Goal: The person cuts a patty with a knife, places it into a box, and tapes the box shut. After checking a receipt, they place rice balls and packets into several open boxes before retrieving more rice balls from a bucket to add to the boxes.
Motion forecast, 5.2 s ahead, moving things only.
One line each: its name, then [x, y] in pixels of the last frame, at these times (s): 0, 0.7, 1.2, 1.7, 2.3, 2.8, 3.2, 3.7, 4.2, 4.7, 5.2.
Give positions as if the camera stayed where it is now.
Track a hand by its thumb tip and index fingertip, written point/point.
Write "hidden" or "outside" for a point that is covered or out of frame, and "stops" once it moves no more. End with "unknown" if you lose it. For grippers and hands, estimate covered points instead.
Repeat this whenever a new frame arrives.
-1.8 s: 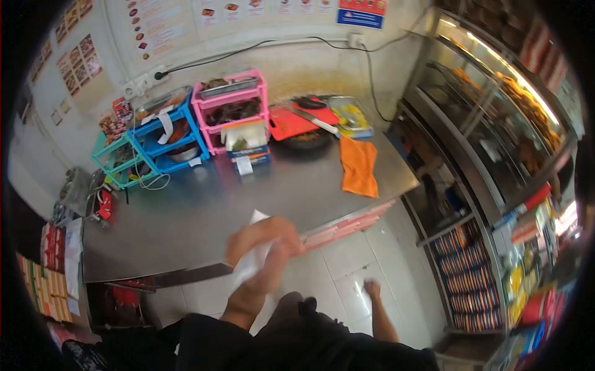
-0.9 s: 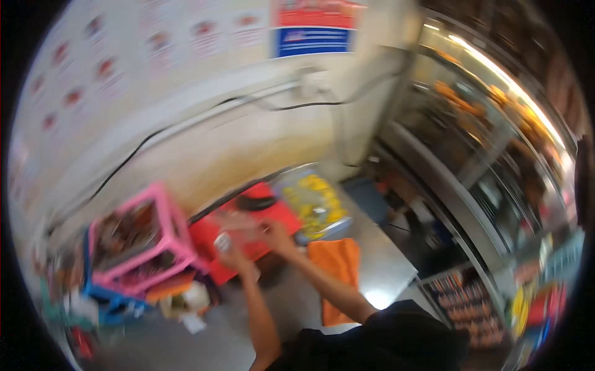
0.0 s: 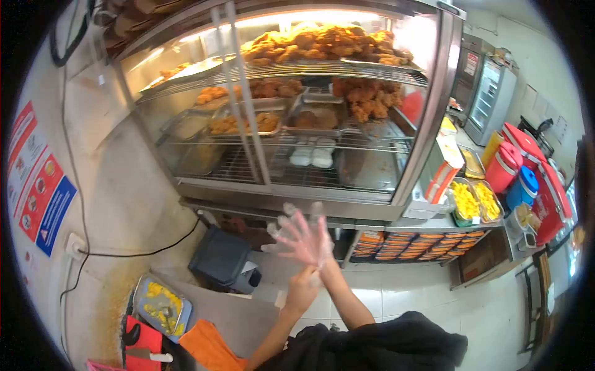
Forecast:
white paper receipt: [282, 299] [290, 222] [295, 177] [281, 197] [271, 215] [274, 262] [229, 350] outside outside [118, 368] [124, 360]
sliding glass cabinet door: [335, 107] [337, 99] [322, 97] [212, 158] stops
round brown patty: [326, 119] [326, 119] [326, 119] [324, 116] [324, 117] [390, 112] [268, 284] [144, 370] [143, 356] stops
white-handled kitchen knife: [149, 354] [149, 354] [149, 354] [149, 354] [149, 354] [149, 354] [149, 354] [149, 354] [142, 352] [134, 353] [142, 345]
left hand: [318, 273]/[317, 267] [329, 171]/[328, 155] [300, 169]/[293, 154] [284, 191]/[279, 180] [274, 207]/[267, 198] [275, 255]/[265, 245] [222, 348]/[211, 343] outside outside [118, 367]/[114, 366] [124, 359]/[121, 357]
right hand: [324, 215]/[295, 211] [406, 150]/[414, 148] [403, 126]/[406, 123] [320, 119]/[321, 111] [328, 123]/[326, 114] [400, 105]/[393, 102] [258, 275]/[246, 272] outside/[134, 368] [154, 357]/[150, 348] [137, 359]/[149, 357] [147, 348]/[160, 347]

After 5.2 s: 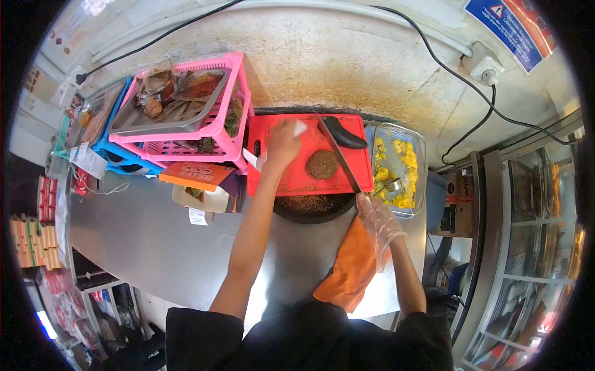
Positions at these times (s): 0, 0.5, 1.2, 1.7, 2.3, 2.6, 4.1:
white paper receipt: [294, 131] [287, 125] [279, 133] [297, 111] [266, 181] [286, 218] [173, 187]
round brown patty: [322, 165] [322, 165] [322, 165] [322, 165] [322, 165] [322, 165] [201, 194]
white-handled kitchen knife: [346, 167] [336, 172] [325, 177] [345, 162] [351, 162] [334, 151] [307, 159]
left hand: [297, 132]/[296, 124] [321, 115]/[318, 102] [309, 120]/[304, 108] [329, 100]/[326, 88] [281, 145]/[280, 137] [279, 202]/[286, 193] [180, 188]/[180, 183]
right hand: [361, 194]/[362, 205] [349, 182]/[351, 193] [342, 187]/[341, 187] [359, 177]/[362, 189] [368, 177]/[367, 172] [359, 167]/[359, 161] [191, 192]/[200, 175]

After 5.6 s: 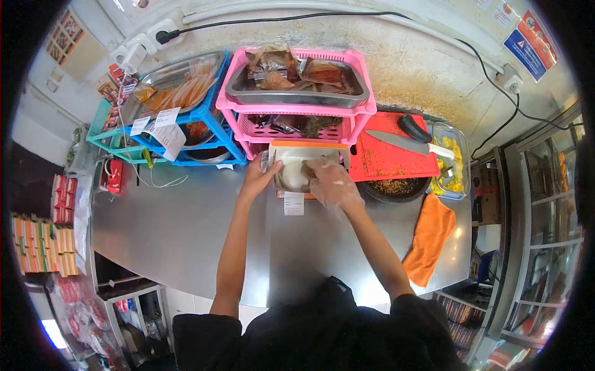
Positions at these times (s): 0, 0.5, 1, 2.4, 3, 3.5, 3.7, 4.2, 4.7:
white paper receipt: [265, 163] [268, 160] [267, 160] [250, 182] [265, 194] [159, 231] [114, 262] [89, 239] [104, 205]
orange Mang Katsu meal box with order slip: [305, 171] [310, 171] [311, 171] [311, 171] [301, 176] [183, 213] [154, 215] [126, 210] [126, 210]
left hand: [277, 158]/[275, 154] [277, 156]/[276, 153] [276, 155]/[275, 153] [274, 190]/[293, 171] [271, 185]/[267, 186] [156, 224]/[161, 224] [94, 248]/[106, 238] [78, 225]/[83, 216] [102, 191]/[105, 192]
right hand: [316, 174]/[318, 170] [327, 160]/[328, 159] [323, 173]/[327, 172] [335, 191]/[334, 175] [324, 182]/[328, 173] [189, 221]/[202, 210] [159, 218]/[171, 212] [121, 215]/[132, 208] [108, 177]/[114, 178]

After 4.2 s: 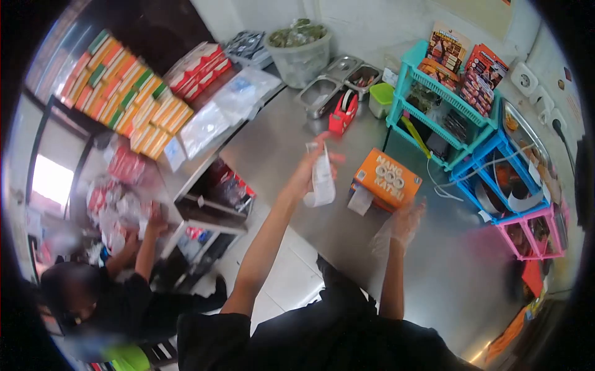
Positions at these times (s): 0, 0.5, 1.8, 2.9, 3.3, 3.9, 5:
white paper receipt: [322, 176] [315, 133] [353, 155] [321, 187] [337, 207] [292, 107] hidden
orange Mang Katsu meal box with order slip: [386, 180] [386, 180] [392, 179] [392, 171] [385, 166] [343, 161] outside
left hand: [321, 143]/[332, 137] [328, 118]/[327, 122] [371, 192]/[400, 163] [348, 183]/[344, 172] [366, 194]/[364, 195] [294, 75]/[326, 75] unknown
right hand: [414, 195]/[425, 195] [345, 109]/[347, 116] [367, 217]/[364, 219] [404, 188]/[428, 174] [386, 194]/[399, 157] [351, 157]/[368, 159] outside

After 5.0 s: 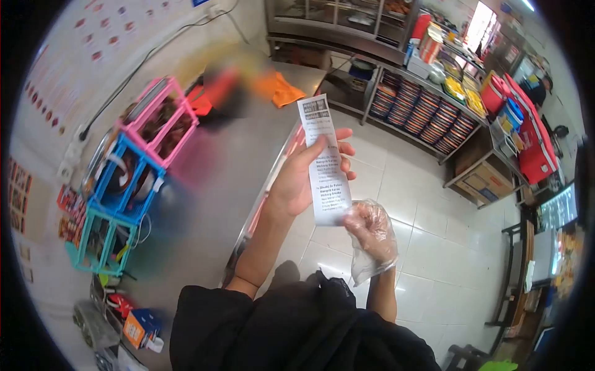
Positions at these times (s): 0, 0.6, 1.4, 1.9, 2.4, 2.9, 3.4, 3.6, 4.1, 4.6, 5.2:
white paper receipt: [324, 160] [385, 48] [374, 103] [397, 88] [397, 74] [388, 81] [388, 84] [390, 82] [402, 85] [409, 88] [397, 85]
orange and navy takeaway box: hidden hidden hidden [408, 83] [408, 81] [396, 78] [393, 82] [394, 81] [387, 82] stops
orange and navy box with white interior: hidden hidden hidden [406, 86] [406, 86] [406, 86] [406, 86] [406, 86] [411, 89] [418, 97] [423, 104]
orange and navy box with white interior: hidden hidden hidden [408, 94] [408, 94] [408, 94] [408, 94] [408, 94] [408, 94] [408, 100] [414, 106]
left hand: [318, 132]/[344, 130] [378, 34]/[394, 41] [375, 98]/[375, 100] [393, 87]/[397, 84] [402, 74]/[400, 70] [387, 82]/[388, 78] [390, 88]/[388, 78] [389, 86]/[390, 79] [398, 85]/[402, 82] [407, 87]/[411, 86] [406, 92]/[408, 91]
right hand: [345, 213]/[344, 217] [393, 212]/[393, 221] [396, 109]/[397, 112] [398, 113]/[397, 114] [414, 86]/[418, 88] [401, 80]/[404, 80] [393, 91]/[393, 91] [394, 96]/[394, 97] [396, 122]/[393, 125] [390, 125]/[389, 127] [390, 128]/[388, 128]

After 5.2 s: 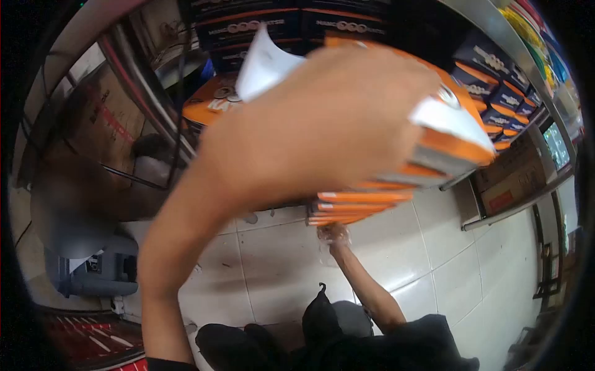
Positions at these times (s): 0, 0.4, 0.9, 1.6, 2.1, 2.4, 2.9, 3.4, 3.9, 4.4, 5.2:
stack of orange and navy takeaway boxes: [390, 172] [499, 218] hidden hidden hidden hidden hidden hidden hidden hidden hidden
orange and navy box with white interior: [437, 111] [474, 195] hidden hidden hidden hidden hidden hidden hidden hidden hidden
right hand: [328, 216]/[322, 215] [362, 314]/[358, 312] unknown

